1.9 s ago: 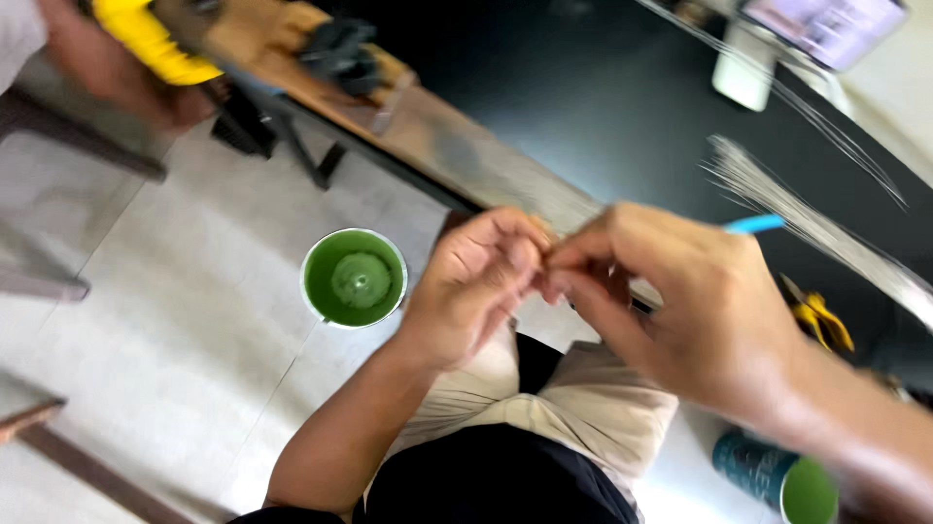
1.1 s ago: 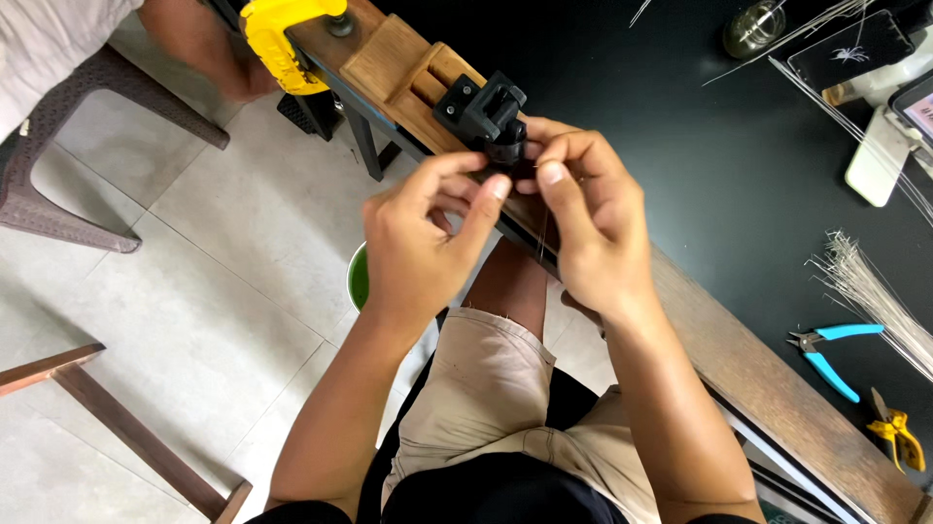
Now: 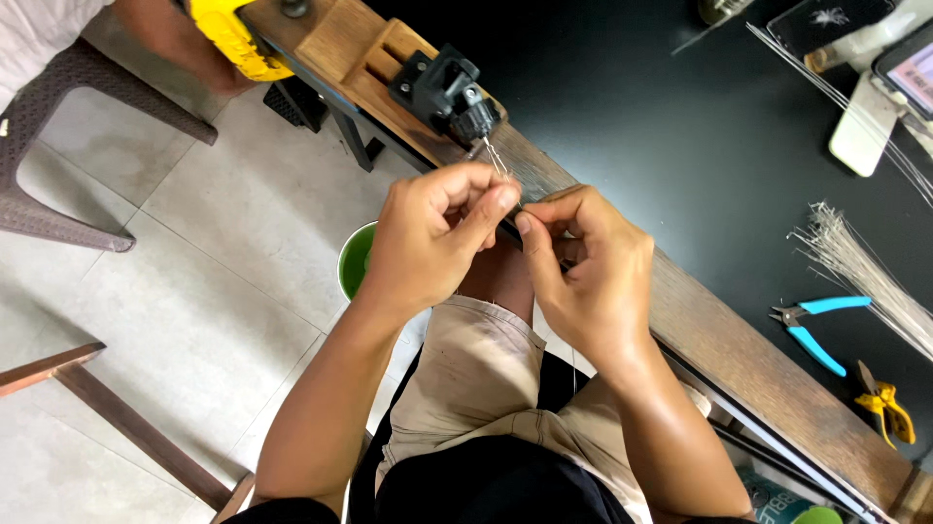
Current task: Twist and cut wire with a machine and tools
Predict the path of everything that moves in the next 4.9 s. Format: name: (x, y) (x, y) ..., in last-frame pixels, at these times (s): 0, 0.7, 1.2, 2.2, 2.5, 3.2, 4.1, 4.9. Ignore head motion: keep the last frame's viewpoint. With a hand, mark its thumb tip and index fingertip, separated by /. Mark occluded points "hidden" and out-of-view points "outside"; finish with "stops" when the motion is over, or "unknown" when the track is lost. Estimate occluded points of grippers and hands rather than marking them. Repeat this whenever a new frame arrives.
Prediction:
yellow-handled pliers: (880, 400) (881, 407) (882, 412) (571, 159) (567, 160) (650, 293) outside outside
long looped core wire: (519, 208) (634, 160) (696, 116) (692, 72) (712, 90) (654, 237) outside outside
left hand: (508, 190)/(512, 198) (506, 136)/(506, 134) (540, 97)/(535, 120) (525, 46)/(522, 66) (518, 90)/(520, 102) (596, 146)/(577, 163) outside outside
right hand: (528, 221)/(533, 217) (861, 338)/(867, 320) (823, 358)/(816, 315) (549, 143)/(548, 109) (557, 132)/(558, 102) (643, 274)/(633, 243) outside outside/(891, 508)

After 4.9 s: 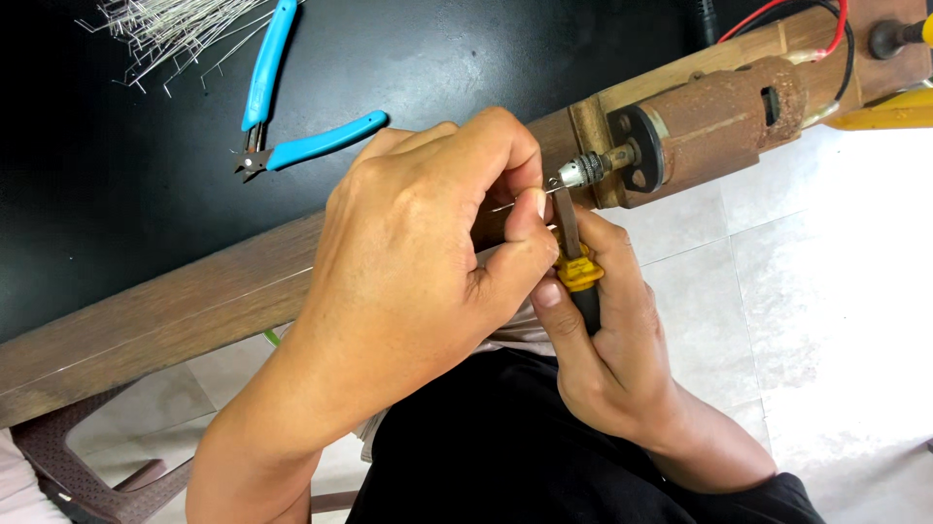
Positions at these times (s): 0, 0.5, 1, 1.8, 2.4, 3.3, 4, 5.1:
yellow-handled pliers: (577, 268) (570, 273) (565, 271) (564, 274) (563, 278) (556, 271) (546, 261) (533, 279)
long looped core wire: (299, 274) (484, 219) (469, 229) (461, 207) (470, 229) (463, 212) (455, 222) (376, 263)
left hand: (531, 202)/(517, 212) (532, 201)/(518, 213) (542, 200)/(513, 223) (529, 198)/(507, 202) (532, 216)/(515, 228) (529, 190)/(520, 204) (522, 192)/(519, 210) (629, 165)/(513, 234)
right hand: (547, 280)/(562, 202) (573, 301)/(526, 262) (573, 297)/(525, 253) (571, 305)/(533, 257) (560, 307)/(525, 262) (561, 292)/(512, 248) (542, 278)/(506, 251) (511, 302)/(480, 306)

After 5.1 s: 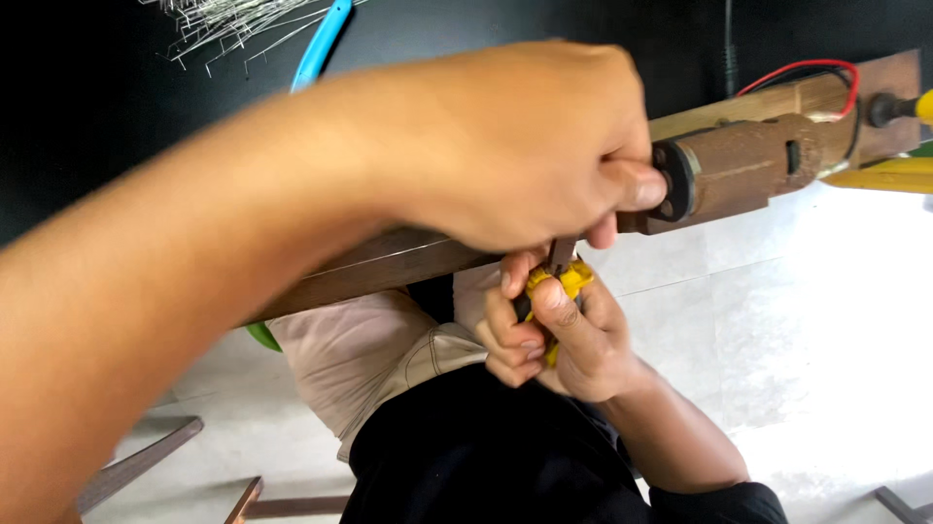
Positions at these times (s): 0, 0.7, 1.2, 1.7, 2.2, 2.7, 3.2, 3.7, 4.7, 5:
yellow-handled pliers: (558, 281) outside (527, 68) stops
long looped core wire: (386, 256) (246, 227) (184, 207) (278, 212) stops
thin wrapping wire: hidden hidden hidden hidden hidden outside (398, 380) (443, 399) (574, 215) (575, 216)
left hand: (667, 180)/(555, 231) (472, 212)/(490, 213) (353, 271)/(359, 257) unknown
right hand: (542, 299)/(508, 302) (485, 61)/(475, 17) outside unknown

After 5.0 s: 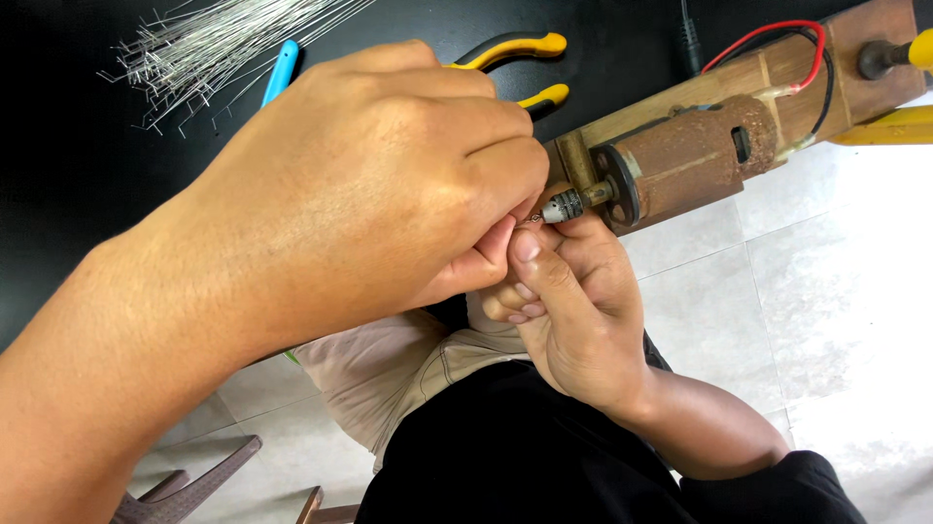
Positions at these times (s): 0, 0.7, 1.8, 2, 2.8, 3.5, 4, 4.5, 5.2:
long looped core wire: (279, 241) (279, 241) (279, 241) (279, 241) (279, 241) (279, 241) (279, 241) (279, 241) (331, 232)
thin wrapping wire: (525, 224) hidden (518, 257) (524, 245) (542, 207) (545, 207) (556, 186) (558, 183) (560, 179)
left hand: (524, 205)/(474, 210) (499, 183)/(491, 224) (577, 203)/(503, 287) (569, 312)/(573, 300) (548, 280)/(562, 253) (552, 286)/(560, 262) (553, 294)/(558, 286) (556, 303)/(552, 301) (597, 340)/(614, 319)
right hand: (522, 237)/(528, 258) (496, 240)/(496, 291) (517, 296)/(517, 291) (536, 318)/(544, 318) (581, 336)/(577, 336) (584, 254)/(579, 253) (591, 262)/(583, 264) (361, 471)/(352, 474) (118, 385)/(87, 410)

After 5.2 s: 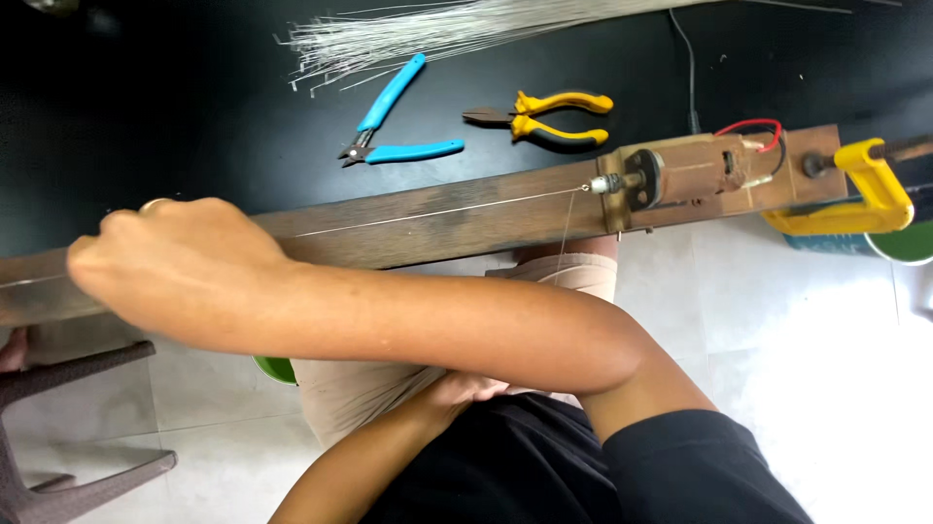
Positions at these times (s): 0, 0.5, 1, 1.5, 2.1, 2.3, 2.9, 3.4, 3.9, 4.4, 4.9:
long looped core wire: (364, 224) (378, 218) (367, 223) (361, 227) (352, 232) (350, 232) (346, 231) (340, 232) (332, 236) (328, 238) (323, 240)
thin wrapping wire: (566, 233) (567, 240) (567, 234) (557, 243) (547, 246) (544, 246) (536, 244) (529, 243) (520, 243) (509, 242) (500, 243)
left hand: (572, 381)/(591, 366) (507, 375)/(522, 362) (479, 386)/(492, 372) (464, 384)/(474, 372) (452, 379)/(458, 367) (447, 378)/(453, 366) (441, 371)/(444, 361) (436, 367)/(437, 358) (428, 365)/(426, 358) (469, 364)/(465, 358) (466, 364)/(460, 360)
right hand: (176, 267)/(142, 279) (189, 248)/(149, 262) (166, 235)/(132, 249) (128, 243)/(105, 259) (118, 247)/(90, 258) (109, 245)/(84, 256) (96, 242)/(78, 252) (104, 246)/(73, 248) (89, 250)/(58, 249) (79, 256)/(52, 256) (71, 263)/(43, 253)

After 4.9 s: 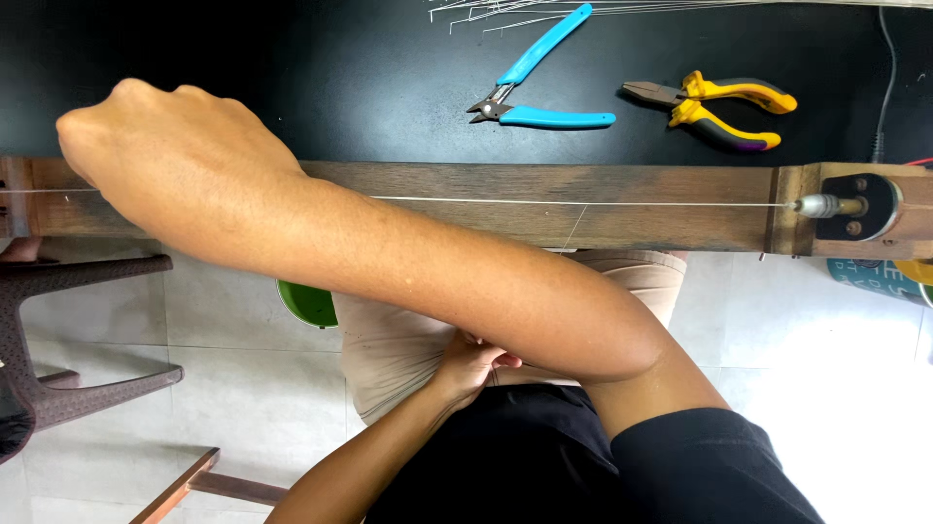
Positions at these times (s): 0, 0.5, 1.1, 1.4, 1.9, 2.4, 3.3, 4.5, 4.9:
long looped core wire: (423, 199) (418, 202) (415, 203) (413, 202) (408, 201) (403, 202) (398, 203) stops
thin wrapping wire: (574, 229) (567, 229) (556, 228) (550, 225) (540, 223) (527, 222) (507, 217) (484, 212) (475, 209)
left hand: (516, 346)/(510, 340) (512, 341)/(509, 343) (503, 342)/(504, 345) (499, 342)/(499, 343) (489, 344)/(491, 340) (477, 342)/(482, 339) (456, 343)/(461, 340) (430, 348)/(436, 345) (420, 351)/(428, 347)
right hand: (175, 184)/(153, 170) (159, 195)/(146, 178) (133, 203)/(133, 189) (134, 202)/(120, 185) (121, 198)/(102, 192) (125, 199)/(103, 187) (124, 206)/(81, 187) (56, 186)/(69, 201) (30, 193)/(64, 187)

